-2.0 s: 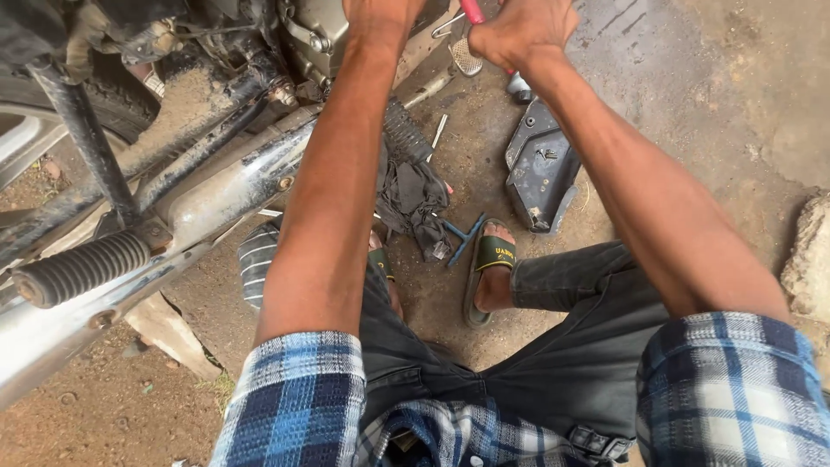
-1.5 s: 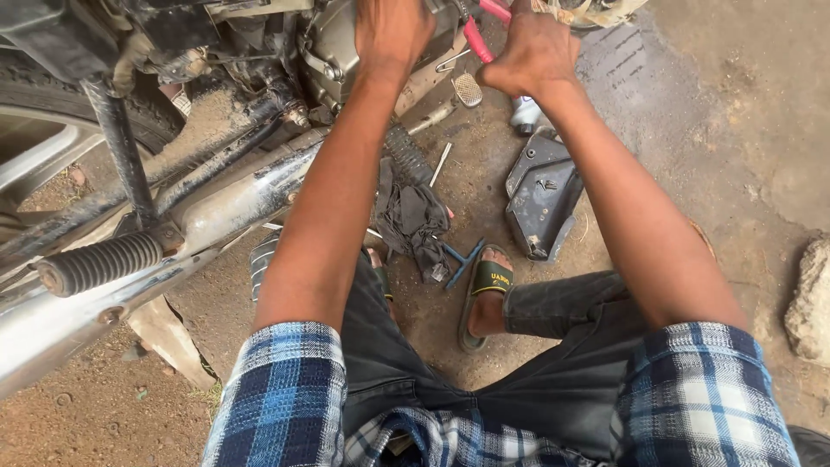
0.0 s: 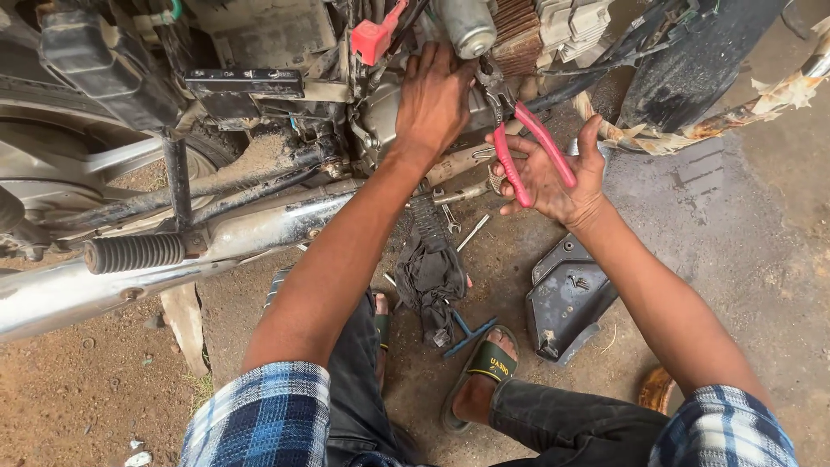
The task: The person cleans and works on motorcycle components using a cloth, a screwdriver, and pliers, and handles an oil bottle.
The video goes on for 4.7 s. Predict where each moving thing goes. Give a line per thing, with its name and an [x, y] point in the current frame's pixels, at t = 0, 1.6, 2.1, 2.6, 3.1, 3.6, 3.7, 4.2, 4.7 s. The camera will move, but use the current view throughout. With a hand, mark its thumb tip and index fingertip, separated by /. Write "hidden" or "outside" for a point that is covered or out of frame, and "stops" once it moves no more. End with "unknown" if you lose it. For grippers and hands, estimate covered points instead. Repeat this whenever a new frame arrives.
red-handled pliers: [521, 136] [546, 162] [506, 245] [500, 257] stops
dark grey cloth rag: [429, 275] [429, 275] [429, 275] [414, 267] [402, 267] [402, 287] [403, 288] [402, 309] [367, 300]
right hand: [600, 120]/[490, 141] [572, 231]/[535, 176] [499, 258]/[503, 246] [422, 290]/[426, 267] [440, 225]/[432, 220] [410, 233]/[409, 228] [414, 236]/[417, 232] [416, 249]/[417, 243] [395, 268]/[387, 247]

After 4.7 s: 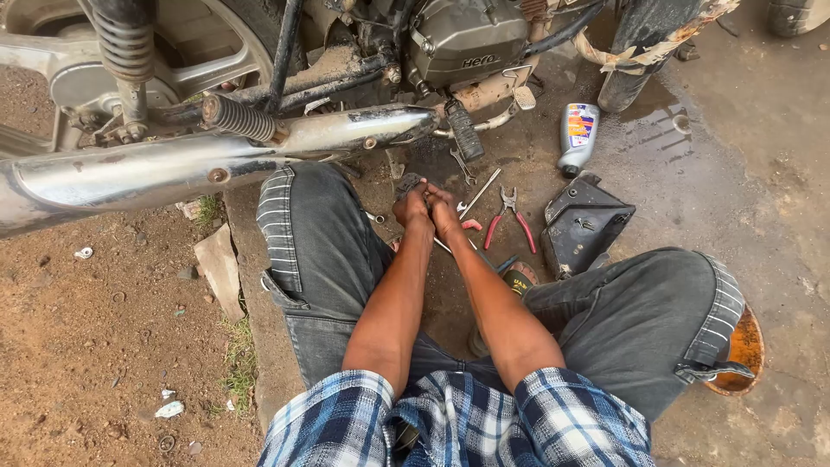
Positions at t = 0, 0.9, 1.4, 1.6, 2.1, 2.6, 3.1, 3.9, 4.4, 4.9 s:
dark grey cloth rag: [412, 188] [431, 194] [428, 188] [428, 176] [431, 185] [411, 179] [425, 184] [452, 193] [455, 202] [441, 200]
left hand: [423, 183]/[424, 191] [438, 180]/[414, 189] [436, 193]/[422, 190] [429, 187]/[414, 187] [428, 168]/[438, 173] [409, 175]/[394, 180] [409, 164]/[420, 175] [449, 171]/[419, 190] [456, 186]/[449, 187] [439, 193]/[418, 207]
right hand: [426, 192]/[417, 178] [442, 189]/[440, 183] [433, 196]/[433, 182] [437, 189]/[440, 163] [456, 162]/[447, 154] [439, 166]/[426, 173] [464, 159]/[426, 167] [462, 183]/[445, 195] [457, 195]/[454, 184] [447, 192]/[451, 174]

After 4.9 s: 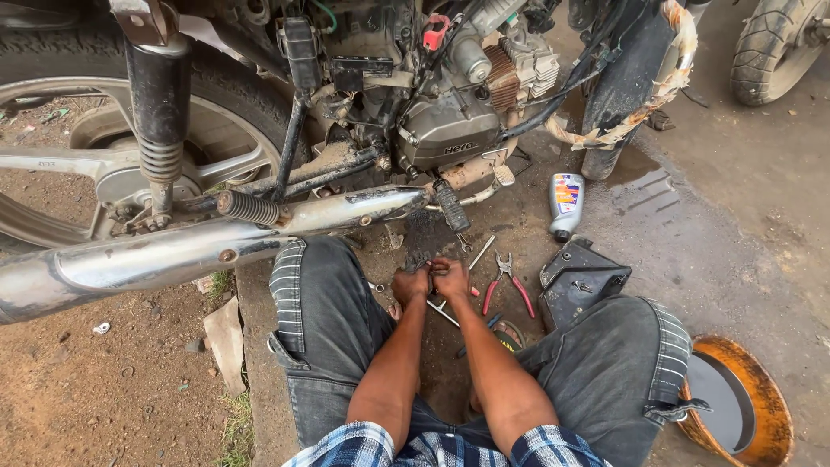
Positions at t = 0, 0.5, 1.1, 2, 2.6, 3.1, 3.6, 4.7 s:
dark grey cloth rag: [425, 270] [393, 262] [449, 325] [456, 290] [456, 290] [448, 284] [448, 287] [438, 244]
metal kick-start lever: hidden hidden hidden hidden hidden hidden [416, 246] [409, 218]
left hand: [428, 263]/[410, 277] [394, 251]/[396, 266] [442, 315]/[438, 316] [362, 253]/[354, 252] [322, 255]/[316, 255] [343, 251]/[343, 250] [415, 243]/[413, 236] [393, 206]/[393, 202]
right hand: [435, 262]/[439, 245] [421, 253]/[407, 260] [483, 270]/[484, 275] [424, 286]/[422, 285] [439, 296]/[438, 296] [432, 320]/[461, 300] [466, 275]/[457, 281] [430, 223]/[428, 233]

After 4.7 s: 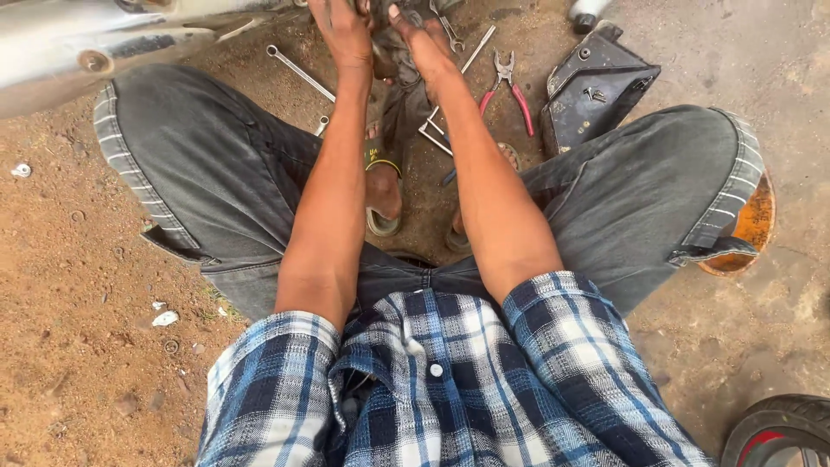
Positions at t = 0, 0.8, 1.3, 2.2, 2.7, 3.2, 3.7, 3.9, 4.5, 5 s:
dark grey cloth rag: [402, 65] [400, 35] [465, 64] outside outside outside outside outside outside outside
metal kick-start lever: [363, 10] outside [455, 20] [427, 0] outside outside outside outside outside outside
right hand: [396, 17]/[395, 33] outside/[393, 2] [464, 33]/[443, 42] outside outside outside outside outside outside outside

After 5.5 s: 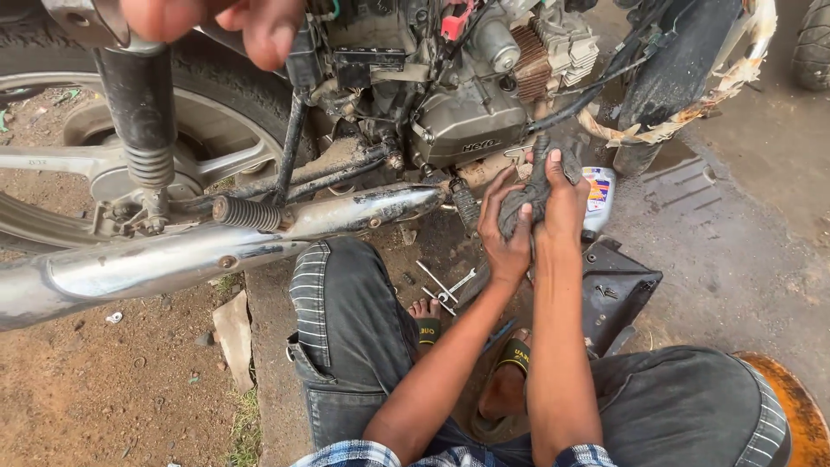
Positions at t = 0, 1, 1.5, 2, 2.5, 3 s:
dark grey cloth rag: [529, 197] [512, 214] [569, 245] [730, 341] outside outside
metal kick-start lever: [539, 166] [566, 169] [678, 241] [827, 337] outside outside
left hand: [529, 204]/[520, 184] [499, 176]/[466, 191] [570, 201]/[562, 185] [773, 342]/[757, 300] outside outside
right hand: [552, 154]/[543, 151] [613, 137]/[593, 145] unknown

